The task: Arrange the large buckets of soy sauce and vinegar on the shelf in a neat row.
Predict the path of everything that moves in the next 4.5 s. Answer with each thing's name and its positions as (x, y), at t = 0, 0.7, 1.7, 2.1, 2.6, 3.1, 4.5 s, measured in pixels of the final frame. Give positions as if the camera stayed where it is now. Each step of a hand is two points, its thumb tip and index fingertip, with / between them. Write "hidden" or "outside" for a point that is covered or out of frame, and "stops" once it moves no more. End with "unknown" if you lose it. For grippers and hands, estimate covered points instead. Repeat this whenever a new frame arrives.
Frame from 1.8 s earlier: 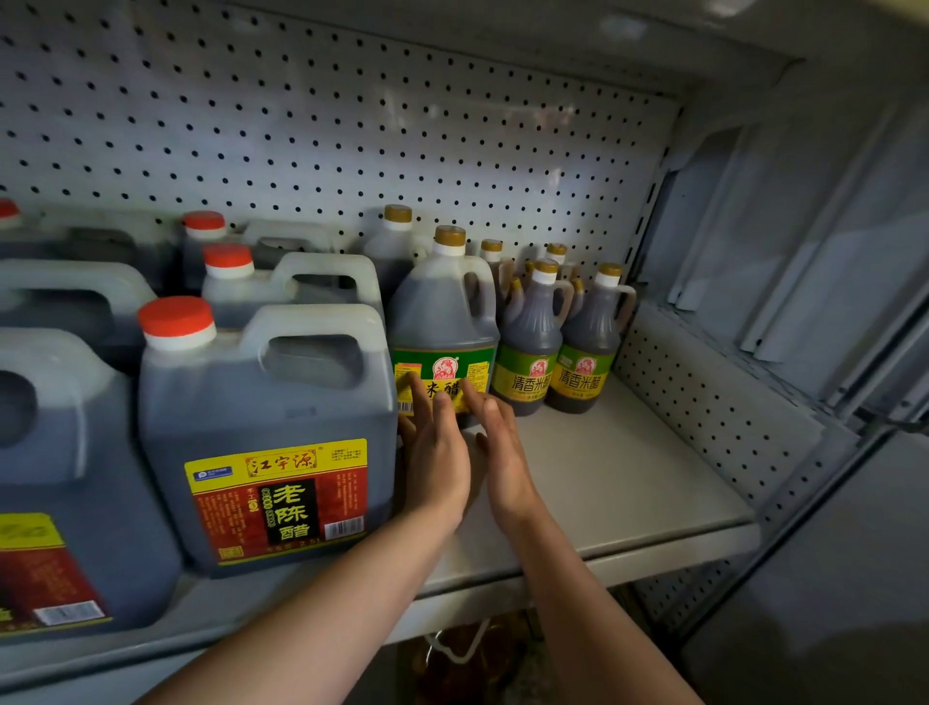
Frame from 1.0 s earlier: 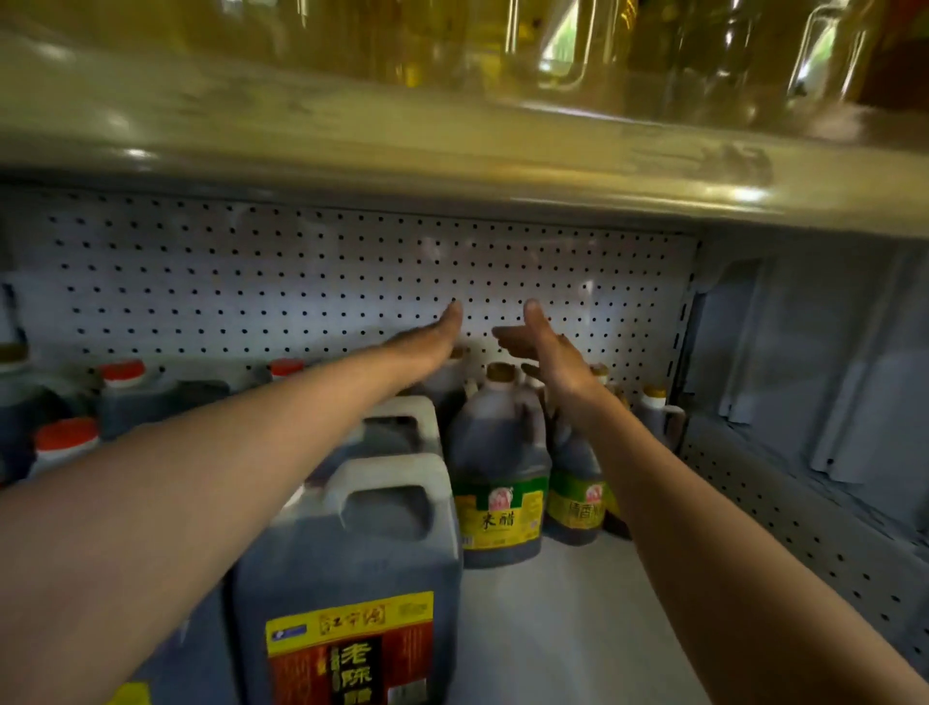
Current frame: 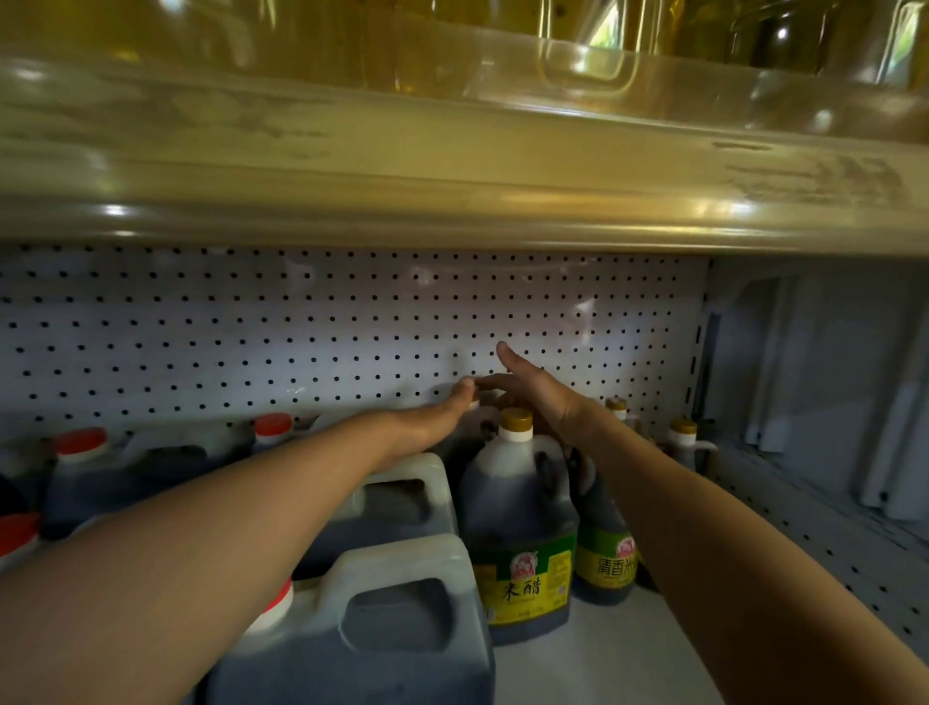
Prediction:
red-capped aged vinegar jug: (360, 642) (360, 642) (360, 642) (360, 642) (360, 642) (360, 642) outside
left hand: (478, 377)/(453, 395) (463, 351)/(443, 399) (311, 393)/(305, 397) (307, 379)/(317, 410) (310, 386)/(309, 408) (309, 402)/(317, 451) outside/(255, 575)
right hand: (498, 346)/(472, 381) (507, 334)/(483, 356) (356, 360)/(348, 383) (373, 355)/(364, 402) (380, 350)/(360, 392) (443, 429)/(428, 436) outside/(469, 606)

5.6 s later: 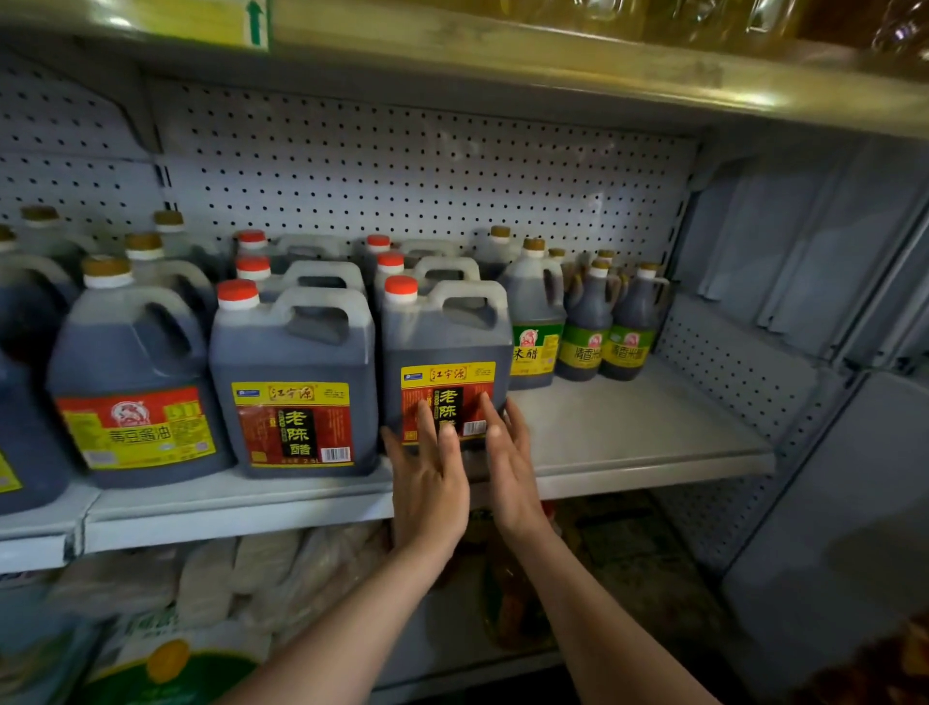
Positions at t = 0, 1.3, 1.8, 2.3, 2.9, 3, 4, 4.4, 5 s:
red-capped aged vinegar jug: (447, 371) (441, 351) stops
red-capped aged vinegar jug: (296, 385) (296, 385) (296, 385) (314, 380) (319, 384) (322, 382) (334, 377) stops
left hand: (447, 426)/(419, 395) (438, 392)/(411, 371) (426, 402)/(425, 384) (274, 471)/(280, 430) (273, 480)/(278, 434) (270, 481)/(273, 435) (281, 479)/(257, 441) (283, 483)/(256, 442) (289, 474)/(254, 425)
right hand: (492, 425)/(484, 394) (476, 390)/(475, 363) (468, 402)/(471, 378) (338, 476)/(357, 421) (304, 479)/(339, 430) (308, 478)/(342, 429) (310, 469)/(344, 417) (308, 478)/(340, 432) (321, 473)/(345, 426)

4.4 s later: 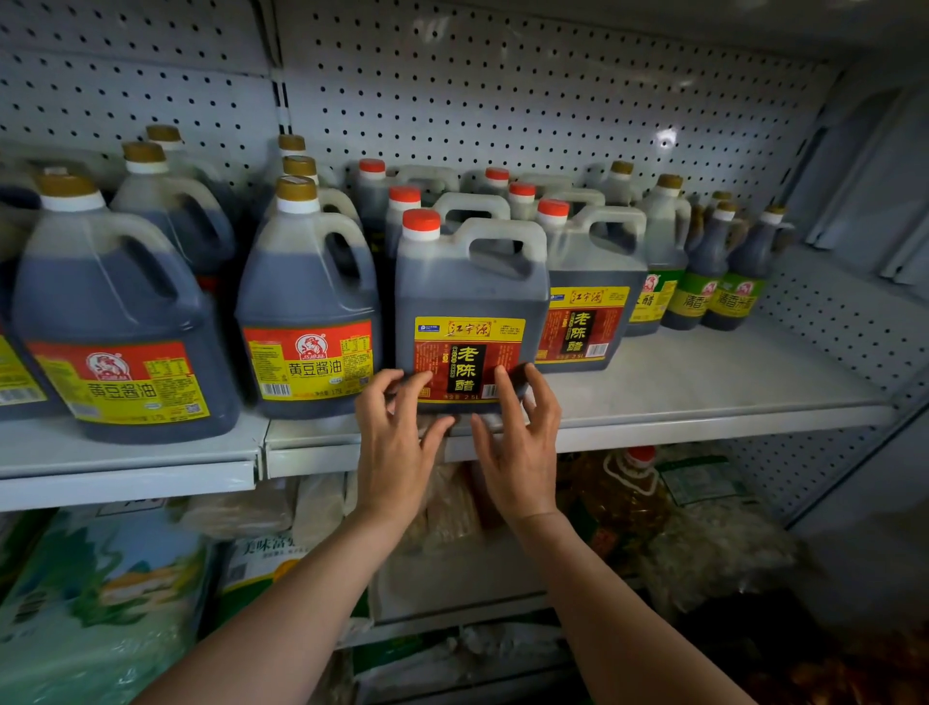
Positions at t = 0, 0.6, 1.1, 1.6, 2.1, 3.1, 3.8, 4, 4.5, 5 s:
red-capped aged vinegar jug: (470, 315) (470, 314) (469, 313) (468, 313) (469, 311) (463, 295) (459, 284) stops
left hand: (447, 419)/(421, 379) (455, 411)/(422, 362) (459, 391)/(421, 352) (457, 387)/(418, 351) (454, 391)/(418, 352) (449, 377)/(417, 334) (456, 355)/(418, 319) (450, 352)/(420, 320) (453, 349)/(418, 315) (453, 357)/(413, 321)
right hand: (473, 415)/(498, 371) (477, 411)/(506, 366) (474, 392)/(509, 353) (472, 390)/(508, 351) (471, 383)/(510, 347) (466, 361)/(501, 328) (470, 354)/(493, 315) (476, 354)/(495, 316) (498, 346)/(496, 316) (508, 347)/(522, 320)

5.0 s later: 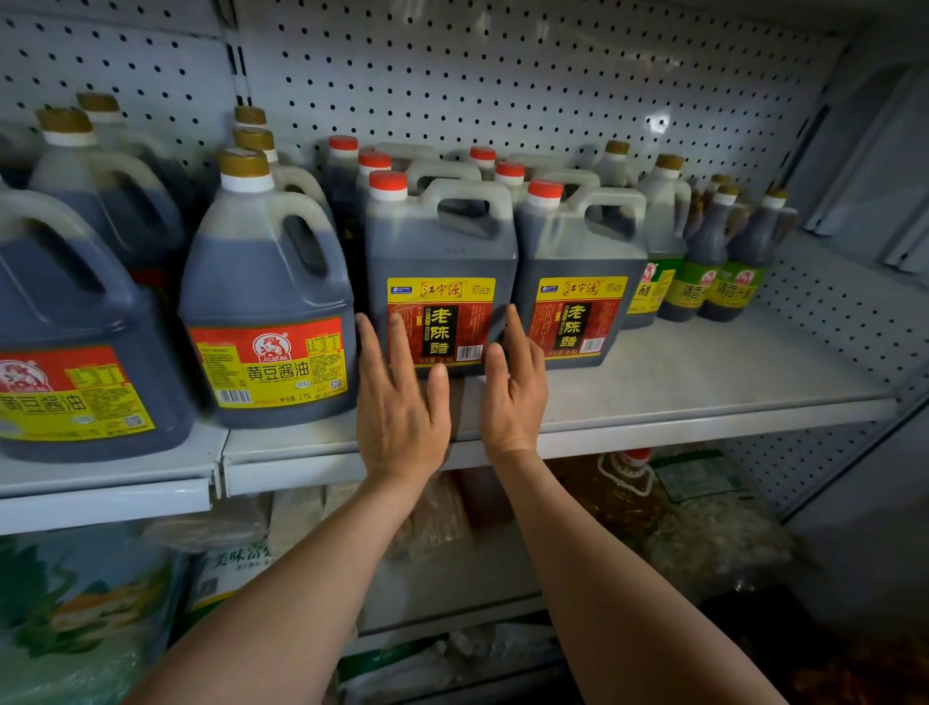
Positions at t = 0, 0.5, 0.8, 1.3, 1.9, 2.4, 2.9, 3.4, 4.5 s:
left hand: (435, 357)/(390, 316) (441, 358)/(389, 325) (439, 362)/(393, 329) (434, 363)/(394, 331) (437, 364)/(398, 333) (432, 363)/(389, 311) (432, 146)/(396, 118) (385, 99)/(333, 132) (391, 89)/(361, 141)
right hand: (496, 344)/(512, 314) (477, 345)/(509, 315) (477, 341)/(509, 310) (479, 341)/(507, 310) (481, 344)/(510, 312) (477, 343)/(508, 313) (503, 134)/(510, 121) (433, 109)/(440, 116) (403, 154)/(413, 151)

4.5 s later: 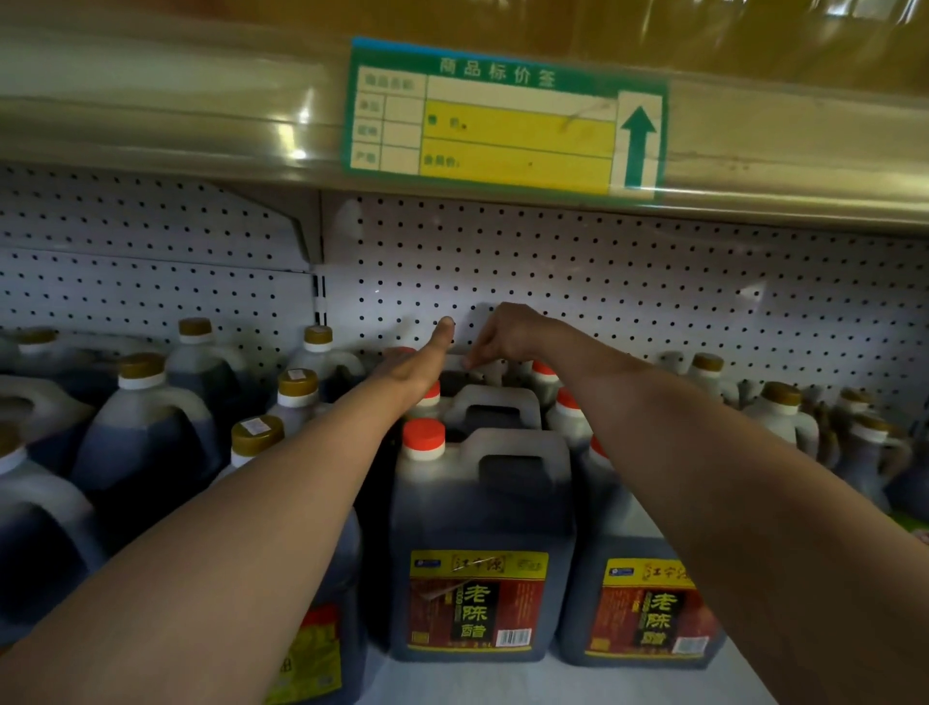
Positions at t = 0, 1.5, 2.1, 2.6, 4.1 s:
gold-capped soy sauce jug: (298, 589) (298, 589) (275, 577) (285, 565) (312, 510)
left hand: (449, 317)/(420, 351) (364, 277)/(377, 303) (178, 518)/(198, 459) (170, 635)/(147, 547) (219, 606)/(237, 544)
right hand: (459, 366)/(473, 358) (409, 340)/(424, 344) (272, 477)/(324, 445) (268, 629)/(362, 549) (293, 611)/(344, 559)

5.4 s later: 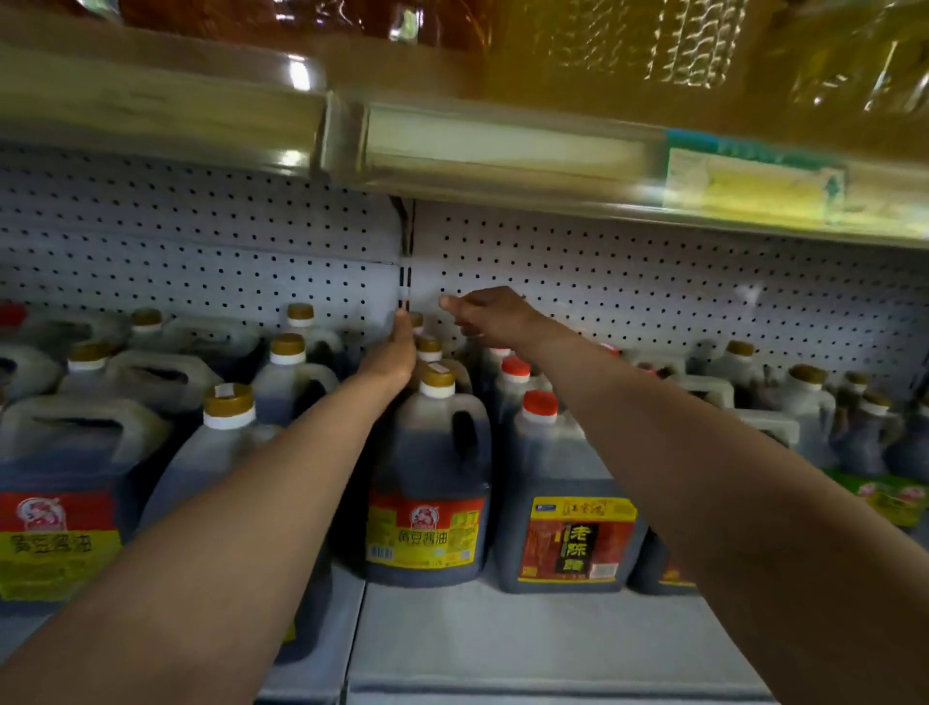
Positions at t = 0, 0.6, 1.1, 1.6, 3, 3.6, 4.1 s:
gold-capped soy sauce jug: (415, 334) (413, 348) (427, 348) (433, 352) (418, 355) stops
left hand: (402, 307)/(408, 342) (395, 316)/(409, 362) (408, 309)/(406, 351) (395, 308)/(426, 358) (392, 368)/(401, 372) (396, 428)/(388, 411) (391, 433)/(384, 416)
right hand: (438, 298)/(449, 317) (409, 309)/(414, 325) (422, 315)/(420, 324) (429, 299)/(449, 328) (450, 316)/(461, 335) (421, 382)/(441, 369) (423, 386)/(435, 379)

